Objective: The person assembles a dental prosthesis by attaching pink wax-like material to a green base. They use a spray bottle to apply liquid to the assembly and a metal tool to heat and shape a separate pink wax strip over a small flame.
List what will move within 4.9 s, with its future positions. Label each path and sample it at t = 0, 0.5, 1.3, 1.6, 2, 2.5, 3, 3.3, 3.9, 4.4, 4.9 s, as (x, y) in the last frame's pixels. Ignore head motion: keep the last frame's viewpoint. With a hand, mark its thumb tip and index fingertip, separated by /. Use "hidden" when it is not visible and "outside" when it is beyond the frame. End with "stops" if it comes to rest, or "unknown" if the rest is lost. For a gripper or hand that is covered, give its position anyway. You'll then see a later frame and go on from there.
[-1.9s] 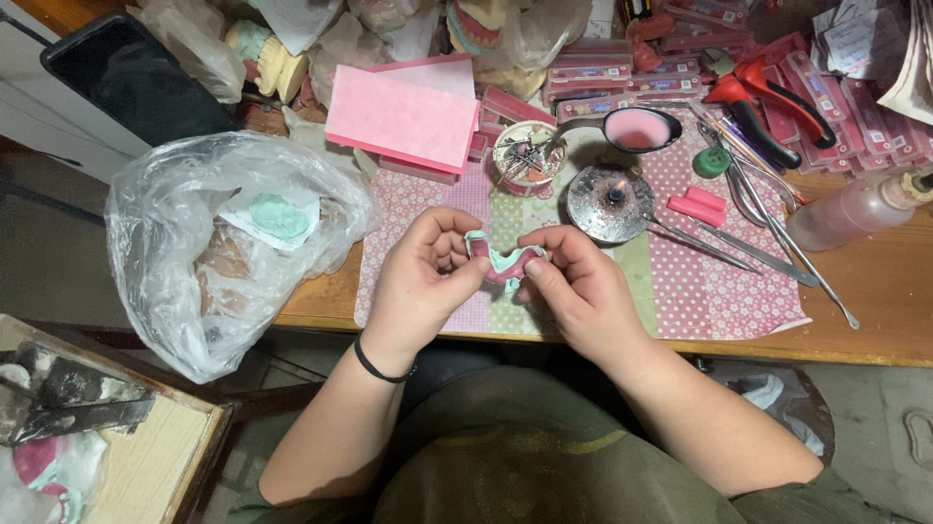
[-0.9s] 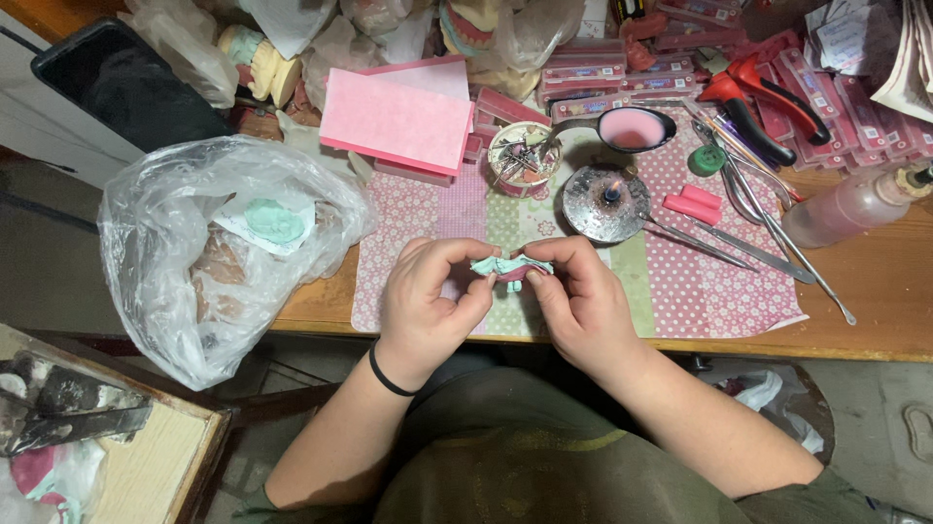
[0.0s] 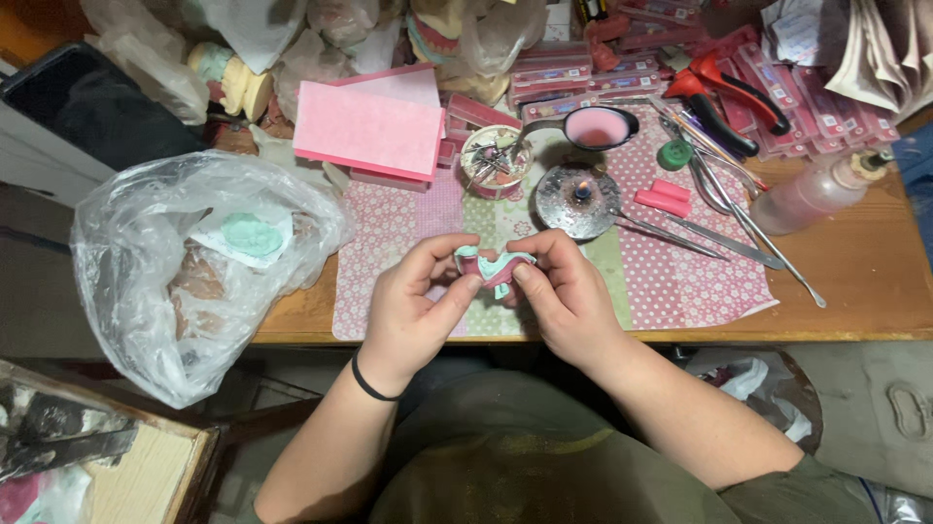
green and pink dental base: (494, 266) (485, 259) (503, 238) (498, 237) (494, 237) (492, 237) (492, 236) (497, 247) (508, 253) (530, 272) (530, 280)
clear nozzle bottle with pink liquid: (813, 194) (813, 194) (590, 275) (584, 271) (578, 274) (577, 274) (593, 275) (784, 214) (832, 201) stops
left hand: (476, 277)/(476, 236) (471, 264)/(461, 219) (492, 244)/(482, 188) (488, 244)/(478, 189) (484, 245)/(471, 190) (477, 242)/(464, 187) (480, 242)/(465, 186) (490, 253)/(478, 200) (500, 264)/(486, 223) (519, 283)/(513, 256) (524, 290)/(528, 269)
right hand: (524, 267)/(511, 245) (818, 230)/(873, 236) (558, 294)/(603, 240) (553, 288)/(599, 244) (548, 286)/(592, 248) (548, 288)/(589, 250) (566, 290)/(607, 251) (743, 222)/(822, 182) (837, 246)/(866, 251) (544, 274)/(546, 248) (549, 272)/(553, 257)

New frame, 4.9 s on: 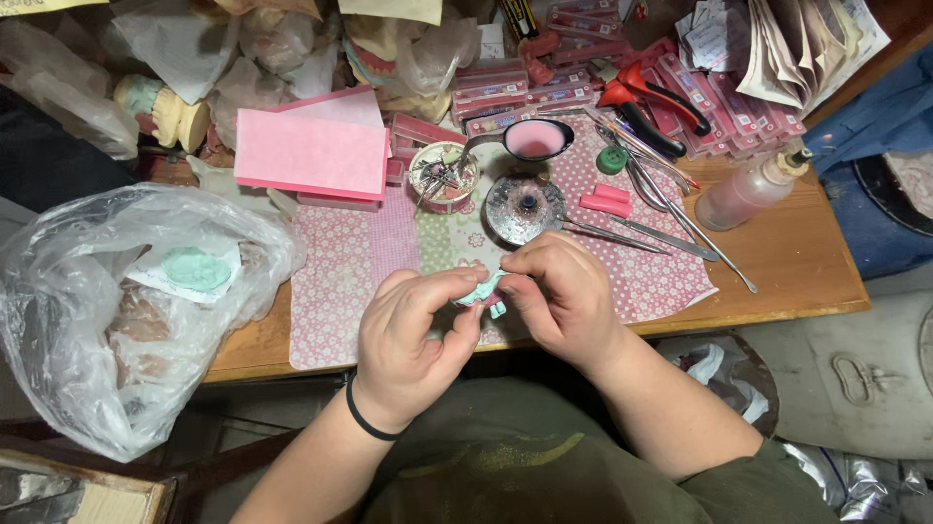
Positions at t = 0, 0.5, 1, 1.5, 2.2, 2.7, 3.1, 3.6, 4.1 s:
green and pink dental base: (483, 288) (481, 283) (486, 273) (487, 277) (478, 277) (491, 274) (474, 264) (457, 258) (457, 259)
clear nozzle bottle with pink liquid: (748, 191) (748, 191) (748, 191) (748, 191) (748, 191) (748, 191) (748, 191) (668, 230) (521, 290)
left hand: (477, 299)/(478, 278) (469, 295)/(456, 264) (483, 301)/(496, 269) (465, 286)/(486, 270) (461, 283)/(476, 262) (475, 296)/(480, 271) (449, 290)/(452, 259) (424, 289)/(426, 261) (425, 281)/(431, 262)
right hand: (500, 279)/(504, 264) (501, 278)/(497, 256) (506, 251)/(500, 257) (511, 254)/(490, 239) (486, 288)/(486, 267) (508, 277)/(516, 238) (768, 199)/(808, 227) (632, 242)/(691, 204) (489, 330)/(523, 260)

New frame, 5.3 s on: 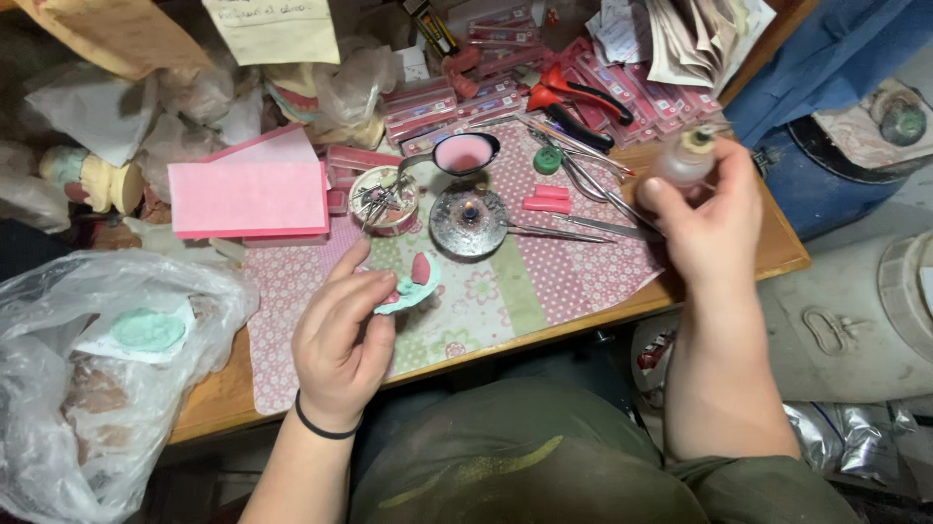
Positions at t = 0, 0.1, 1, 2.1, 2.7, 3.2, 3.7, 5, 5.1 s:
green and pink dental base: (411, 287) (409, 286) (403, 295) (429, 299) (428, 302) (429, 300) (419, 306) (412, 295) (403, 295)
left hand: (389, 308)/(393, 281) (383, 317)/(391, 283) (401, 305)/(398, 276) (409, 314)/(427, 305) (412, 300)/(414, 280) (411, 298)/(413, 282) (407, 305)/(402, 292) (412, 320)/(416, 309) (417, 319)/(411, 297)
right hand: (650, 185)/(696, 151) (656, 183)/(696, 153) (418, 302)/(417, 279) (456, 282)/(436, 264) (448, 290)/(447, 271) (445, 289)/(443, 272) (436, 288)/(444, 258) (547, 215)/(539, 206) (567, 205)/(572, 198)

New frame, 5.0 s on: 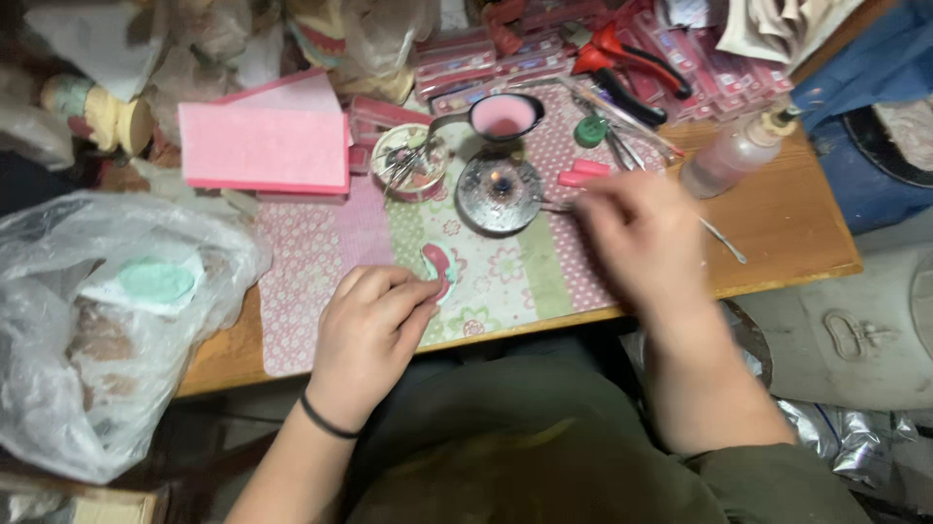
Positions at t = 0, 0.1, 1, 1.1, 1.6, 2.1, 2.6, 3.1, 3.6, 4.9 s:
long pink wax strip: (580, 179) (580, 179) (545, 207) (504, 242) (467, 261) (472, 259) (497, 274) (477, 228) (461, 219) (465, 214)
metal wax spatula: (560, 208) (560, 208) (560, 208) (560, 208) (560, 208) (560, 208) (560, 208) (624, 209) (657, 209) (603, 205)
left hand: (432, 299)/(438, 288) (437, 298)/(433, 275) (465, 309)/(404, 227) (469, 306)/(401, 227) (470, 313)/(405, 237) (453, 299)/(415, 243) (494, 290)/(492, 262) (482, 243)/(481, 225) (471, 233)/(479, 213) (473, 244)/(468, 191)
right hand: (585, 198)/(578, 187) (607, 188)/(614, 181) (567, 228)/(600, 203) (527, 264)/(563, 232) (493, 273)/(527, 250) (494, 266)/(528, 245) (503, 279)/(530, 275) (612, 220)/(613, 206) (615, 221)/(625, 210) (539, 215)/(552, 204)

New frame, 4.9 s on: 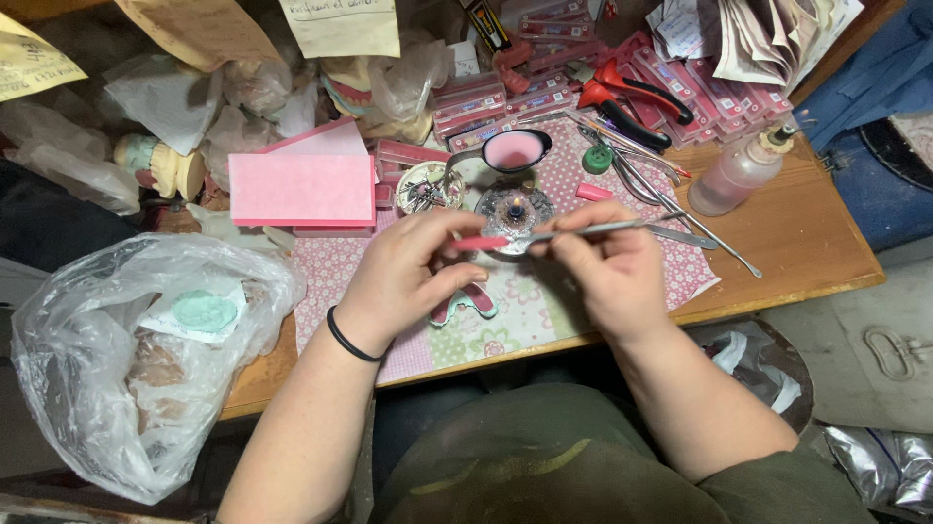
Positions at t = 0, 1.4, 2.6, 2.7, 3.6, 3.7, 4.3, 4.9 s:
long pink wax strip: (480, 243) (525, 196) (505, 198) (529, 195) (546, 191) (520, 196) (554, 197) (534, 194)
metal wax spatula: (595, 229) (620, 198) (594, 197) (618, 197) (639, 201) (614, 202) (650, 201) (629, 195)
left hand: (489, 271)/(482, 223) (443, 220)/(437, 204) (441, 222)/(441, 210) stops
right hand: (549, 241)/(560, 230) (600, 200)/(609, 188) (582, 187)/(586, 191) (609, 185)/(611, 191) (626, 200)/(632, 189) (599, 203)/(606, 191) (632, 206)/(647, 191) (613, 200)/(624, 187)

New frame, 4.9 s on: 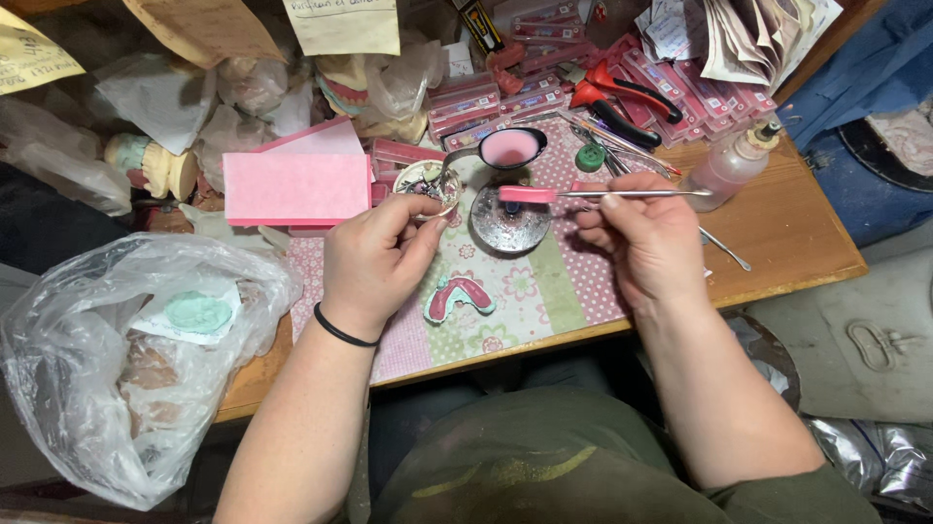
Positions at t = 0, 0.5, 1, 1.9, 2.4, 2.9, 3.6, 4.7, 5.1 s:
long pink wax strip: (528, 195) (483, 201) (513, 197) (479, 208) (519, 194) (538, 195) (539, 191) (490, 203) (542, 194)
metal wax spatula: (624, 194) (576, 190) (606, 189) (573, 192) (612, 190) (633, 196) (636, 192) (584, 188) (632, 186)
right hand: (606, 200)/(617, 187) (558, 199)/(568, 186) (593, 188)/(594, 187) (559, 188)/(561, 192) (600, 189)/(603, 187) (618, 202)/(624, 189) (621, 199)/(627, 187) (571, 185)/(566, 190) (627, 183)/(617, 192)

